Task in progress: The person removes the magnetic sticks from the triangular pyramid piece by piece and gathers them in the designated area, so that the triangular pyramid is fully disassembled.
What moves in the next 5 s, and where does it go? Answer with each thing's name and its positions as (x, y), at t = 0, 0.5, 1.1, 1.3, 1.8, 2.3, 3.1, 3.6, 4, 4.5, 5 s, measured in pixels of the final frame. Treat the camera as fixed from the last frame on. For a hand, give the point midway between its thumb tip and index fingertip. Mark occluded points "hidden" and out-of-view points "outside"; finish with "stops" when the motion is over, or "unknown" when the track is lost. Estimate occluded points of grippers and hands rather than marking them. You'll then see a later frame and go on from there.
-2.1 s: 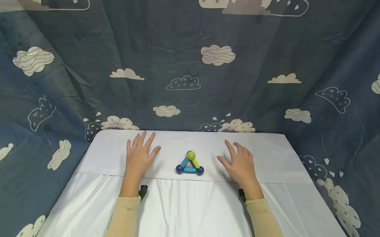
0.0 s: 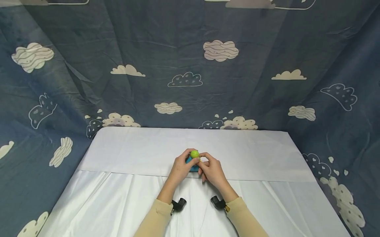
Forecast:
green magnetic ball: (194, 154) (192, 152) (184, 150) (180, 148) (173, 150) (171, 153) (172, 155) (175, 157) (180, 159) (184, 160) (184, 162)
light blue magnetic stick: (189, 159) (187, 158) (183, 160) (182, 161) (178, 160) (177, 161) (178, 163) (181, 164) (187, 166) (191, 168) (192, 169)
red magnetic stick: hidden hidden hidden (187, 151) (182, 151) (181, 153) (181, 155) (184, 156) (190, 158) (193, 160) (193, 160)
dark blue magnetic ball: hidden hidden (191, 152) (191, 152) (191, 152) (190, 152) (191, 153) (194, 154) (200, 155) stops
magnetic stick-and-ball pyramid structure: (194, 167) (193, 166) (192, 163) (192, 163) (192, 163) (192, 163) (193, 163) (197, 164) (203, 166) (204, 168) (204, 169)
left hand: (204, 153) (201, 151) (193, 148) (188, 147) (181, 148) (178, 152) (178, 154) (181, 156) (187, 158) (190, 160) (193, 161)
right hand: (201, 158) (202, 158) (207, 159) (209, 159) (217, 162) (221, 166) (222, 172) (222, 164) (212, 153) (200, 154) (199, 158)

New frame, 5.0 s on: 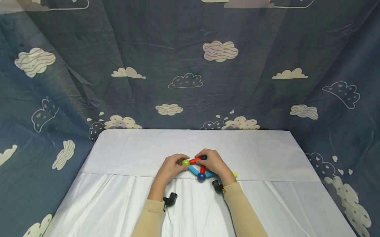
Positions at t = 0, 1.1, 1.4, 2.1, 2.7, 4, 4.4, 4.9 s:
green magnetic ball: (186, 163) (184, 164) (185, 165) (190, 167) (192, 169) (190, 169) (186, 162) (150, 147)
light blue magnetic stick: (194, 170) (194, 169) (196, 170) (200, 170) stops
red magnetic stick: (195, 161) (198, 157) (198, 157) (201, 156) stops
dark blue magnetic ball: (204, 157) (207, 153) (208, 153) stops
magnetic stick-and-ball pyramid structure: (205, 170) (208, 166) (209, 166) (217, 162) stops
left hand: (195, 162) (194, 164) (195, 165) (200, 167) (202, 169) (198, 168) (192, 162) (156, 146)
right hand: (201, 159) (204, 155) (206, 151) (209, 166) (210, 170) stops

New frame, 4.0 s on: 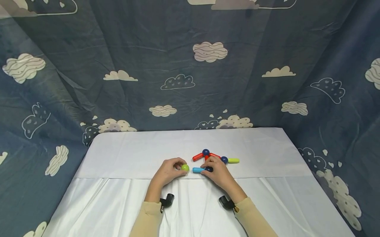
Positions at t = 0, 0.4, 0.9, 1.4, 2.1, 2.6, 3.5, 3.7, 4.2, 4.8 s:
green magnetic ball: (185, 169) (180, 163) (145, 149) (127, 147) stops
light blue magnetic stick: (198, 170) (198, 170) (198, 170) (198, 170) (198, 170) (198, 170) (194, 169) (193, 167) stops
left hand: (193, 168) (187, 161) (151, 148) (133, 146) (134, 147) (134, 145) (200, 167) (198, 167) (196, 166) (195, 166)

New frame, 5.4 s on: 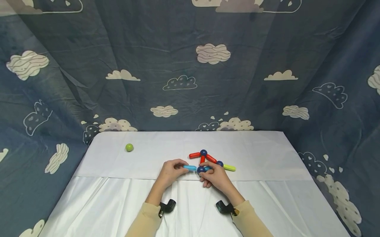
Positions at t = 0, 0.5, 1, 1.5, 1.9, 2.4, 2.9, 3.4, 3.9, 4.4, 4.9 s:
light blue magnetic stick: (190, 168) (178, 149) (168, 138) (163, 143) stops
red magnetic stick: (195, 155) (195, 155) (195, 155) (195, 155) (195, 155) (195, 155) (195, 155) (189, 160) (186, 163) stops
dark blue magnetic ball: (204, 153) (204, 153) (204, 153) (204, 153) (204, 153) (204, 153) (204, 153) (197, 156) (195, 159) (196, 162) (197, 162)
magnetic stick-and-ball pyramid structure: (208, 162) (208, 162) (208, 162) (208, 163) (208, 162) (208, 162) (208, 162) (203, 166) (202, 168) (202, 172) (204, 172)
left hand: (193, 166) (181, 149) (172, 137) (166, 141) (166, 142) (166, 142) (169, 142) (185, 154) (190, 163) stops
right hand: (204, 169) (205, 169) (205, 169) (205, 169) (205, 169) (205, 169) (205, 169) (200, 173) (199, 177) (203, 176) (209, 158)

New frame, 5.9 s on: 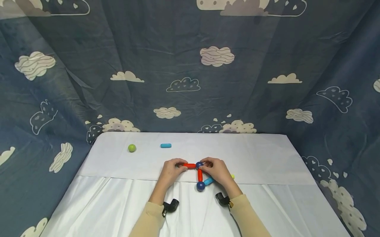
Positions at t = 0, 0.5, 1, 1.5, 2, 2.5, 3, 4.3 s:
red magnetic stick: (189, 166) (188, 164) (182, 158) (170, 145) (166, 148) stops
left hand: (193, 164) (192, 164) (185, 158) (173, 146) (169, 147) (168, 148) (168, 147) (199, 163)

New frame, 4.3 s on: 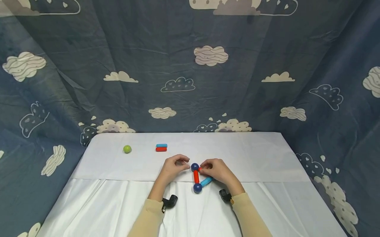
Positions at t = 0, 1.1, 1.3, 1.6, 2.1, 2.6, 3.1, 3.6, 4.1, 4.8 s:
dark blue magnetic ball: (195, 167) (193, 169) (192, 169) (191, 167) (190, 169) (189, 169) (188, 168) (188, 167) (186, 165) (186, 160)
magnetic stick-and-ball pyramid structure: (202, 178) (204, 179) (204, 178) (204, 176) (207, 174) (209, 172) (210, 165) stops
right hand: (206, 168) (205, 169) (206, 168) (208, 165) (212, 161) (213, 161) (208, 171) stops

